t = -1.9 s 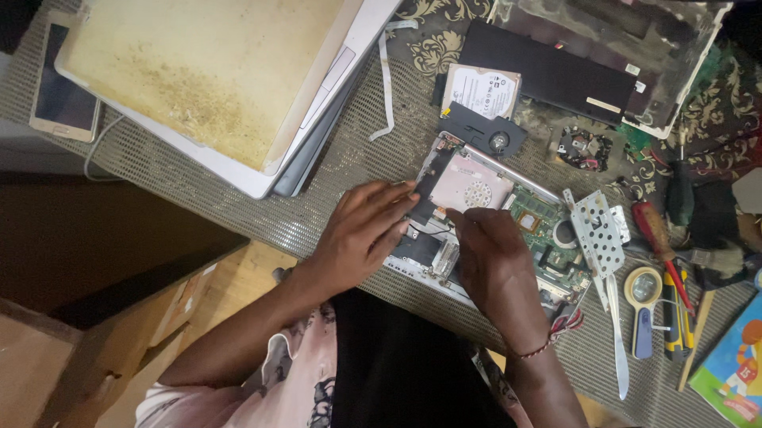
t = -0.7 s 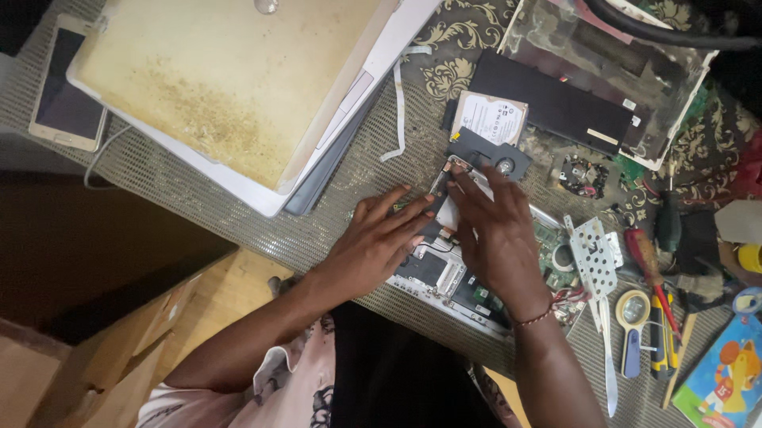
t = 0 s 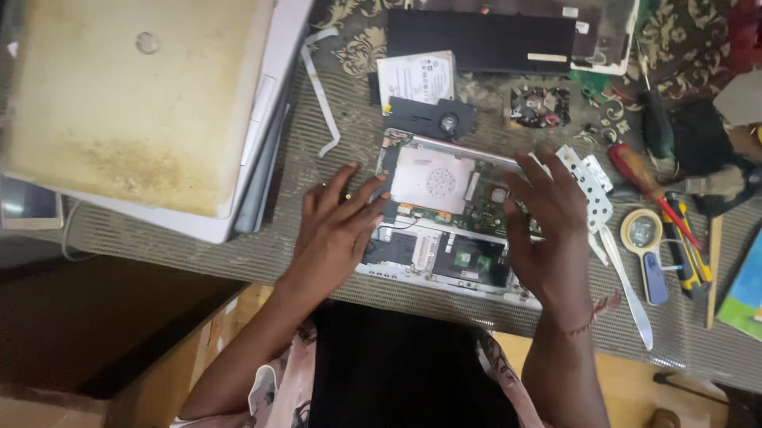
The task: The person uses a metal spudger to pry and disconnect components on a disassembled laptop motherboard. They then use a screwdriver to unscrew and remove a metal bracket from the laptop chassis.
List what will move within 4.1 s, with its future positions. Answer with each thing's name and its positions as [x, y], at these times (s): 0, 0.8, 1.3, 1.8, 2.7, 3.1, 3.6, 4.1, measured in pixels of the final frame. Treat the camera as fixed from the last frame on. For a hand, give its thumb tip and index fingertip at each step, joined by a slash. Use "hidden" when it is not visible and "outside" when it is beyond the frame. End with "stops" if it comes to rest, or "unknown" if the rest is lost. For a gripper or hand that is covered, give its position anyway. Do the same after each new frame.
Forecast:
left hand: [380, 225]/[392, 205] [387, 233]/[401, 207] [375, 231]/[399, 210] [371, 231]/[398, 211] [424, 254]/[438, 220] [430, 255]/[438, 226] [431, 257]/[439, 226] [406, 224]/[416, 185]
right hand: [512, 211]/[499, 184] [475, 262]/[462, 241] [479, 243]/[471, 210] [472, 248]/[459, 220] [498, 251]/[483, 229] [493, 251]/[477, 227] [483, 260]/[472, 228] [480, 260]/[467, 230]

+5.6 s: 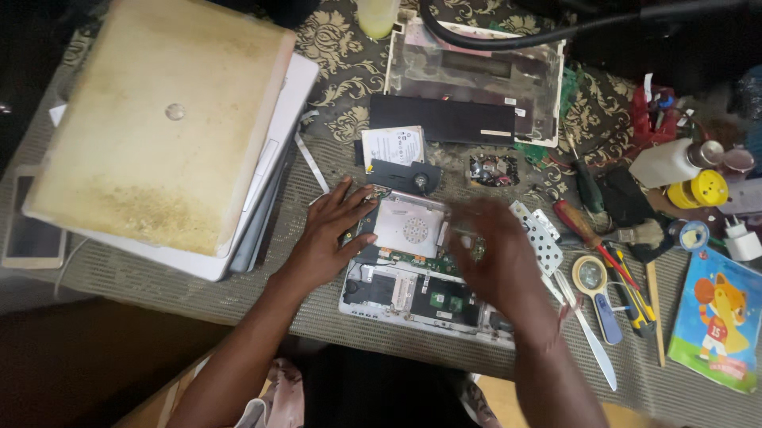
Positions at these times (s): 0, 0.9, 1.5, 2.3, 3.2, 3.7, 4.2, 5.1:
red screwdriver with brown grip: [596, 244] [596, 244] [596, 244] [596, 244] [575, 212] [537, 212] [484, 212] [435, 172]
left hand: [375, 246]/[380, 211] [374, 246]/[379, 213] [373, 235]/[380, 206] [318, 220]/[322, 203] [338, 227]/[349, 211] [373, 200]/[377, 172] [311, 140]/[314, 117] [329, 170]/[314, 170]
right hand: [458, 240]/[446, 216] [431, 163]/[429, 138] [586, 325]/[590, 313] [639, 327]/[635, 316] [566, 224]/[575, 216] unknown

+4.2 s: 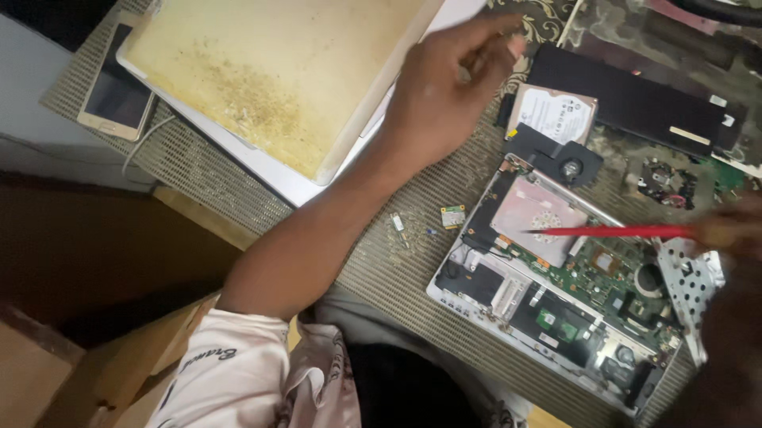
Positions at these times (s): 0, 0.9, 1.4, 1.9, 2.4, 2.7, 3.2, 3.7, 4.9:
red screwdriver with brown grip: [693, 232] [660, 155] [672, 233] [700, 253] [703, 249] [758, 245] [745, 281] [712, 286] [760, 285]
left hand: [518, 55]/[524, 27] [508, 111]/[485, 105] [368, 216]/[391, 218] [376, 218]/[399, 204] [467, 199]/[469, 204] [619, 188]/[614, 193] [611, 195]/[608, 198] [605, 195]/[606, 195] [604, 205]/[613, 200]
right hand: [754, 259]/[697, 243] [741, 113]/[749, 111] outside/[706, 227] outside outside outside outside outside outside

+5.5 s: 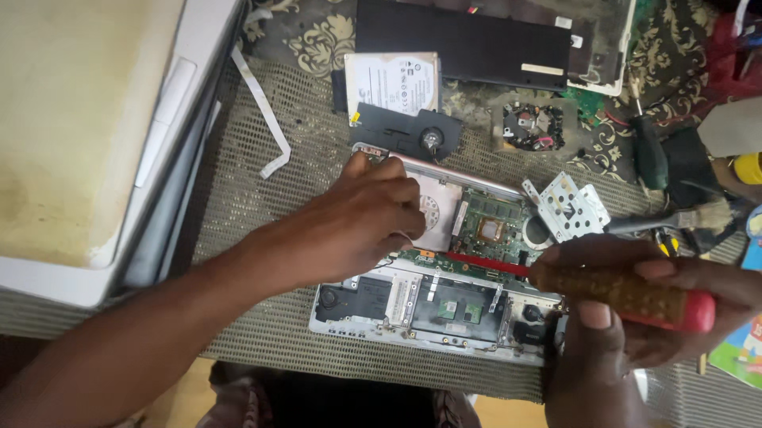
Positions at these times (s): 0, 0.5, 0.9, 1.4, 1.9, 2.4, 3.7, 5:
red screwdriver with brown grip: [550, 277] [531, 280] [513, 274] [512, 275] [514, 264] [494, 281] [482, 309] [468, 305]
right hand: [635, 361]/[559, 263] [561, 297]/[553, 280] [553, 295]/[615, 293] [550, 296]/[609, 293] [606, 305]/[635, 258] [523, 296]/[507, 267] [499, 329]/[540, 330] [495, 319]/[524, 327]

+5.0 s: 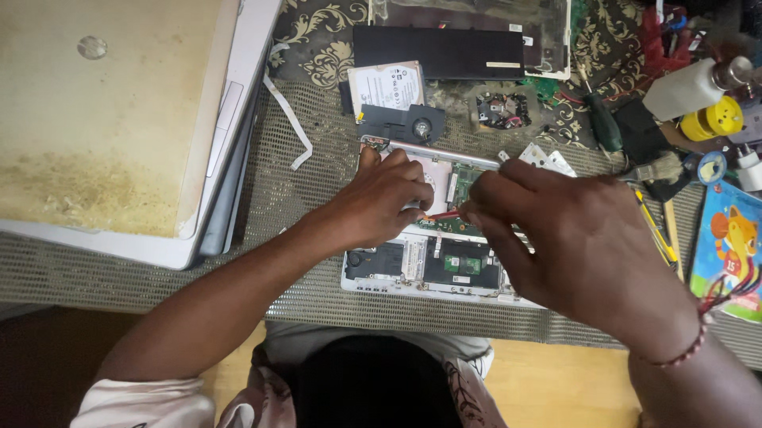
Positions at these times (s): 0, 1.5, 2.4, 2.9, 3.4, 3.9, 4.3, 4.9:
red screwdriver with brown grip: [456, 214] [469, 223] [341, 227] [370, 219] [540, 212] [553, 209] [549, 207] [548, 206]
left hand: [425, 225]/[425, 226] [333, 114]/[328, 115] [356, 121]/[336, 112] [358, 126]/[337, 114] [399, 195]/[408, 183] [421, 247]/[440, 227] [418, 259]/[440, 228] [404, 251]/[447, 228]
right hand: [474, 218]/[495, 223] [511, 234]/[505, 209] [358, 233]/[375, 202] [392, 224]/[415, 193] [588, 220]/[613, 195] [595, 210]/[620, 188] [590, 207]/[614, 180] [590, 207]/[610, 180]

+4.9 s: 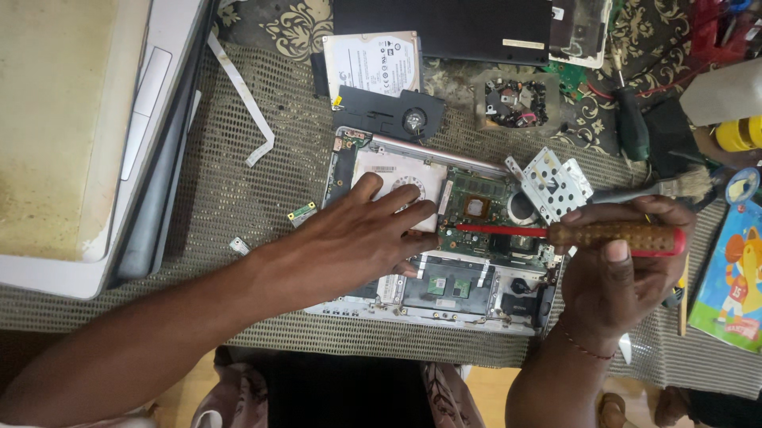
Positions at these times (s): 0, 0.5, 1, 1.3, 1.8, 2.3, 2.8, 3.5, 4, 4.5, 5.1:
left hand: [382, 266]/[435, 245] [391, 272]/[434, 244] [386, 270]/[431, 237] [392, 269]/[433, 229] [397, 272]/[440, 225] [398, 273]/[441, 230] [402, 276]/[436, 232] [400, 276]/[438, 230] [404, 276]/[440, 229] [395, 274]/[441, 228] [402, 275]/[439, 229]

